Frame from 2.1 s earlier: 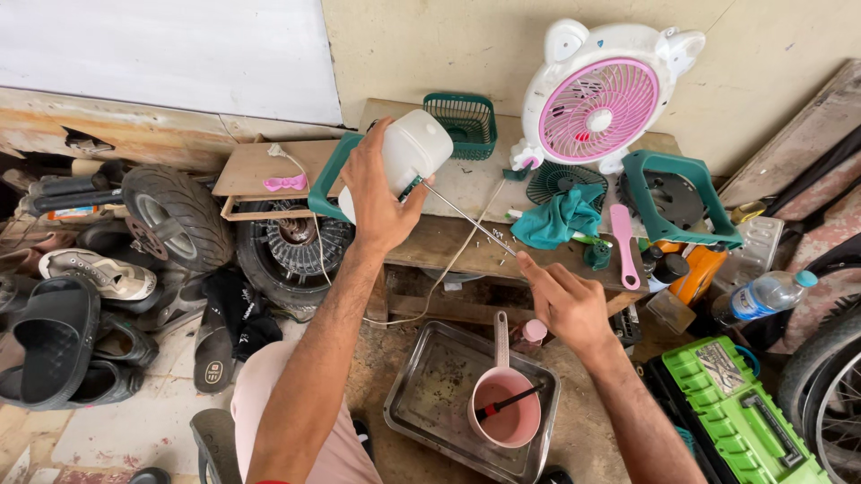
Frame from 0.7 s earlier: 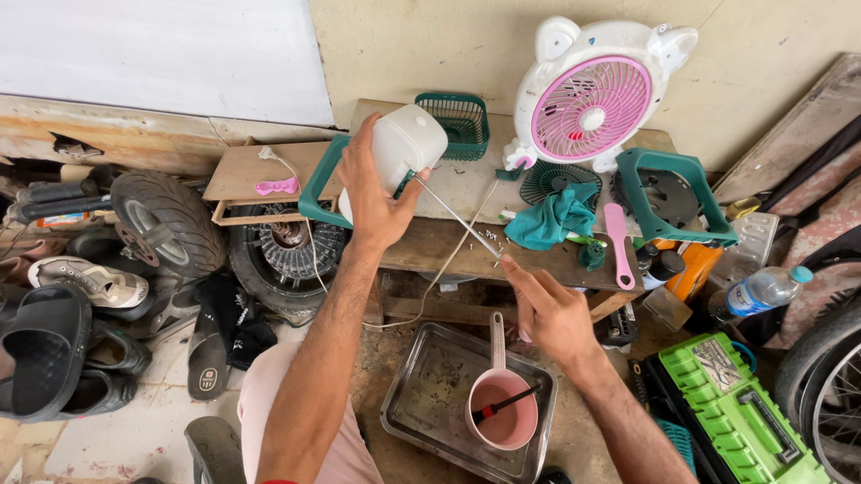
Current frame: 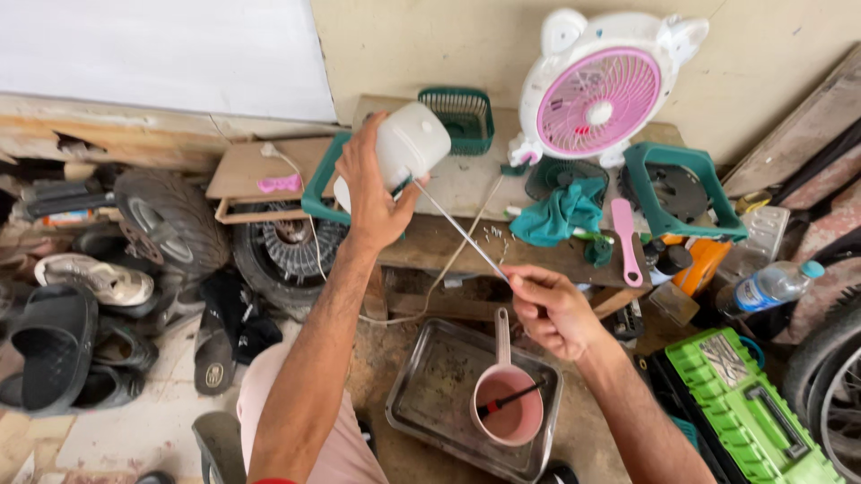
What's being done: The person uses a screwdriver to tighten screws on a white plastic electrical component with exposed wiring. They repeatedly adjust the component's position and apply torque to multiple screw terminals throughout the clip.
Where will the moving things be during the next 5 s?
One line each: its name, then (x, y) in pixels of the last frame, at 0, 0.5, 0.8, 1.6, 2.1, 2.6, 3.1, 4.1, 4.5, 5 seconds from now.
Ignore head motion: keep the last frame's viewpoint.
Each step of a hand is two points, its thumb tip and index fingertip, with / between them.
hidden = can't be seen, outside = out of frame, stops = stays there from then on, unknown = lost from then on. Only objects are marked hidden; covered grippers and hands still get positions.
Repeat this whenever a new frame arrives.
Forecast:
white plastic housing with green strip and wires: (404, 153) (404, 148) (403, 151) (401, 141) (411, 157) (408, 160) (418, 155) (424, 166) (426, 165) (459, 199)
long screwdriver: (484, 255) (488, 230) (481, 245) (486, 225) (488, 233) (480, 250) (489, 249) (485, 265) (488, 273) (537, 232)
left hand: (432, 174)/(381, 116) (429, 169)/(378, 112) (429, 171)/(382, 115) (425, 164)/(374, 104) (434, 176)/(387, 121) (433, 182)/(390, 125) (435, 178)/(387, 120) (444, 192)/(405, 130) (447, 190)/(404, 128) (468, 180)/(428, 129)
right hand: (518, 278)/(503, 273) (540, 272)/(514, 240) (510, 280)/(503, 263) (546, 275)/(513, 241) (535, 278)/(509, 243) (505, 281)/(492, 266) (518, 276)/(501, 258) (502, 288)/(489, 280) (505, 284)/(482, 284) (537, 258)/(525, 256)

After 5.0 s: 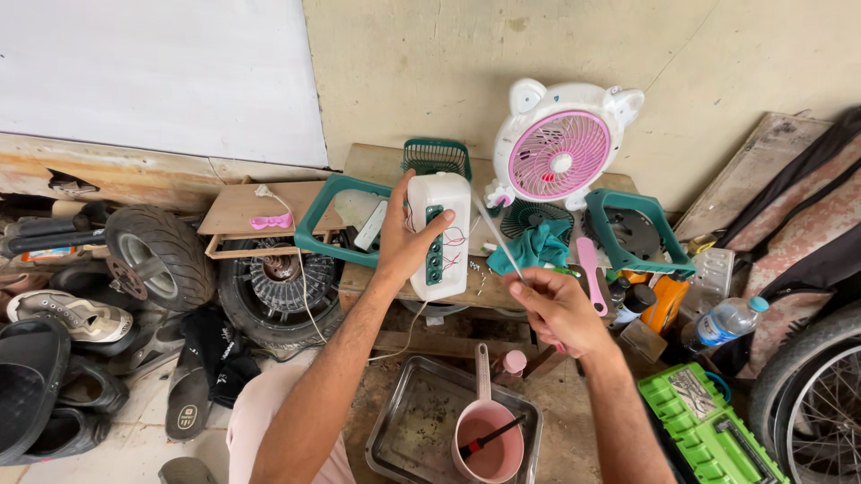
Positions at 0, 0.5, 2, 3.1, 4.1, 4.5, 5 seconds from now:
white plastic housing with green strip and wires: (443, 235) (447, 241) (426, 235) (428, 238) (428, 240) (438, 223) (451, 213)
long screwdriver: (513, 263) (499, 311) (454, 251) (466, 253) (482, 236) (483, 222) (512, 196)
left hand: (451, 218)/(414, 174) (432, 212)/(414, 186) (415, 247)/(402, 236) (411, 247)/(404, 237) (426, 233)/(413, 219) (432, 228)/(416, 216) (448, 230)/(430, 223)
right hand: (514, 286)/(503, 286) (466, 273)/(468, 253) (435, 262)/(432, 262) (468, 277)/(467, 268) (463, 249)/(459, 243) (462, 234)/(458, 232) (476, 223)/(472, 219)

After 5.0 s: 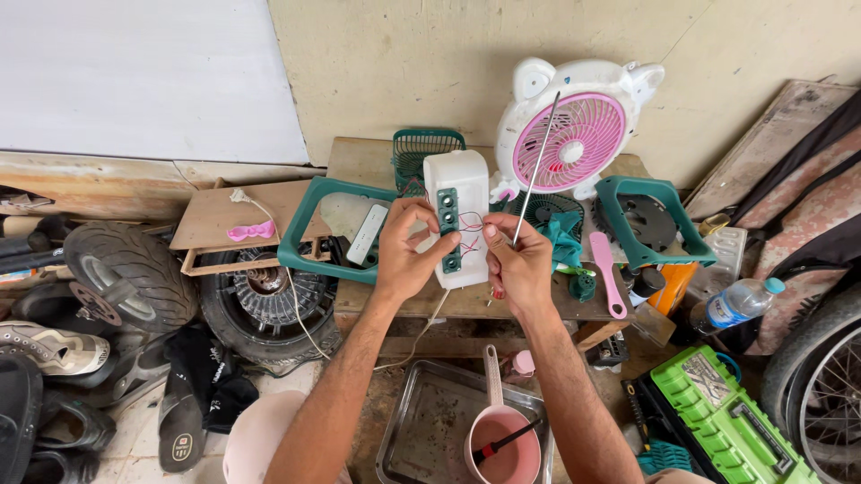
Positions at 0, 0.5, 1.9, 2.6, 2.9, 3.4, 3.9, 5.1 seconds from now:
white plastic housing with green strip and wires: (459, 218) (455, 221) (447, 214) (448, 209) (449, 208) (450, 212) (455, 213) (406, 207)
long screwdriver: (527, 196) (525, 201) (508, 191) (508, 187) (506, 199) (513, 208) (483, 229) (481, 221)
left hand: (456, 238)/(436, 231) (449, 244)/(406, 185) (461, 261)/(411, 195) (458, 254)/(412, 198) (457, 253)/(412, 200) (452, 253)/(415, 207) (458, 257)/(425, 207) (427, 229)/(364, 185)
right hand: (488, 228)/(483, 224) (484, 240)/(481, 232) (464, 240)/(465, 231) (464, 234)/(469, 228) (466, 235)/(471, 231) (473, 234)/(474, 230) (484, 239)/(481, 234) (494, 263)/(487, 238)

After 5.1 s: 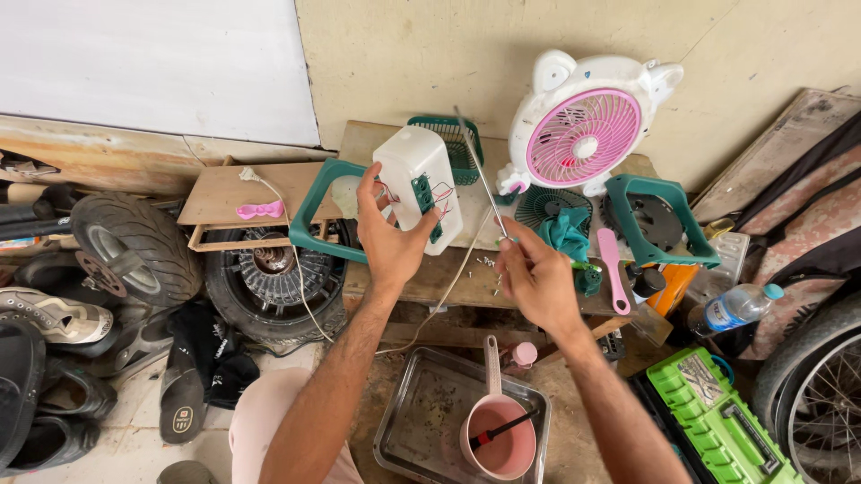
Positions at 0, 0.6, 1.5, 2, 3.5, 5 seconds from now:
white plastic housing with green strip and wires: (420, 188) (430, 189) (440, 185) (447, 187) (440, 190) (458, 193)
long screwdriver: (494, 206) (532, 255) (544, 259) (555, 256) (536, 272) (554, 282)
left hand: (439, 211)/(379, 164) (452, 214)/(396, 168) (452, 218)/(410, 172) (456, 221)/(418, 177) (450, 222)/(419, 171) (467, 226)/(441, 177)
right hand: (504, 248)/(499, 223) (559, 282)/(552, 258) (574, 285)/(571, 269) (585, 278)/(587, 270) (554, 305)/(558, 289) (579, 310)/(575, 309)

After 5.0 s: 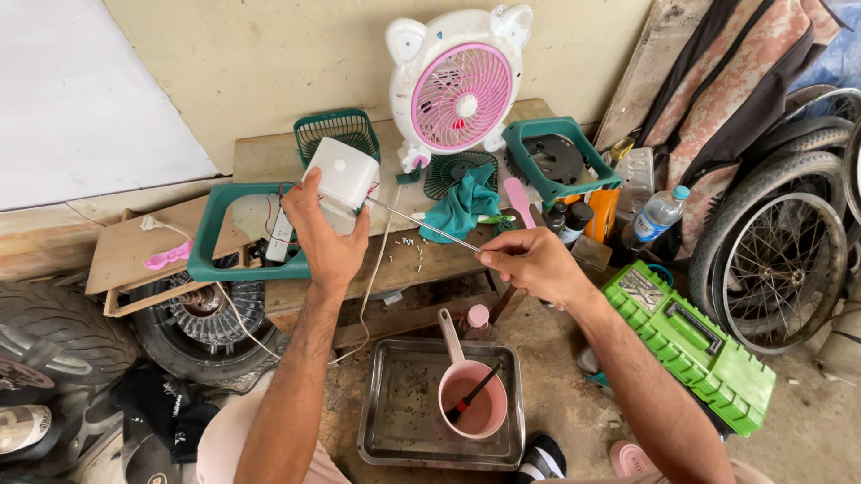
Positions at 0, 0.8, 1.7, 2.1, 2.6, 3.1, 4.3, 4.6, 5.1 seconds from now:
long screwdriver: (460, 242) (460, 244) (454, 228) (446, 233) (444, 219) (450, 239) (445, 224) (440, 235) (440, 224)
left hand: (365, 211)/(315, 170) (373, 214)/(320, 170) (364, 211)/(307, 167) (361, 214)/(301, 168) (364, 212)/(298, 164) (369, 218)/(303, 171) (359, 214)/(300, 163) (361, 217)/(301, 168) (360, 213)/(297, 159)
right hand: (488, 261)/(486, 262) (489, 263)/(484, 253) (486, 246)/(483, 233) (480, 251)/(470, 226) (498, 248)/(470, 226) (481, 261)/(476, 252) (494, 247)/(473, 229) (473, 250)/(464, 235) (496, 253)/(467, 233)

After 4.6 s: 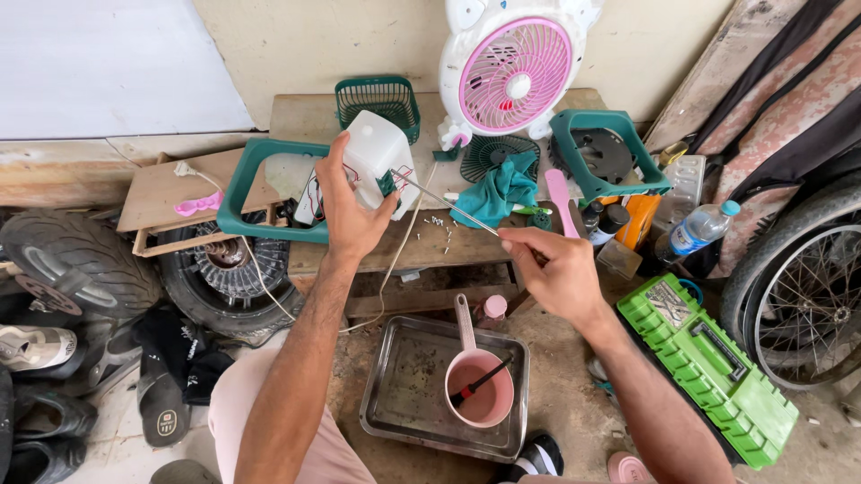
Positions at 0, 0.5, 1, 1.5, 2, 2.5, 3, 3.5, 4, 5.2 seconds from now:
white plastic housing with green strip and wires: (378, 161) (379, 155) (376, 152) (380, 156) (381, 156) (389, 163) (387, 153) (389, 154) (394, 156) (500, 147)
long screwdriver: (479, 223) (481, 211) (478, 231) (473, 217) (488, 227) (482, 224) (487, 221) (473, 232) (483, 231) (572, 150)
left hand: (397, 194)/(343, 135) (396, 189)/(340, 124) (393, 188)/(339, 125) (392, 188)/(339, 119) (391, 192)/(348, 125) (398, 200)/(363, 128) (395, 190)/(356, 121) (396, 190)/(357, 124) (409, 191)/(340, 122) (481, 177)/(407, 109)
right hand: (511, 243)/(504, 227) (536, 250)/(511, 225) (508, 252)/(497, 243) (509, 249)/(495, 229) (515, 251)/(507, 232) (511, 247)/(504, 233) (511, 242)/(508, 221) (489, 250)/(475, 242) (502, 253)/(493, 259) (557, 176)/(549, 152)

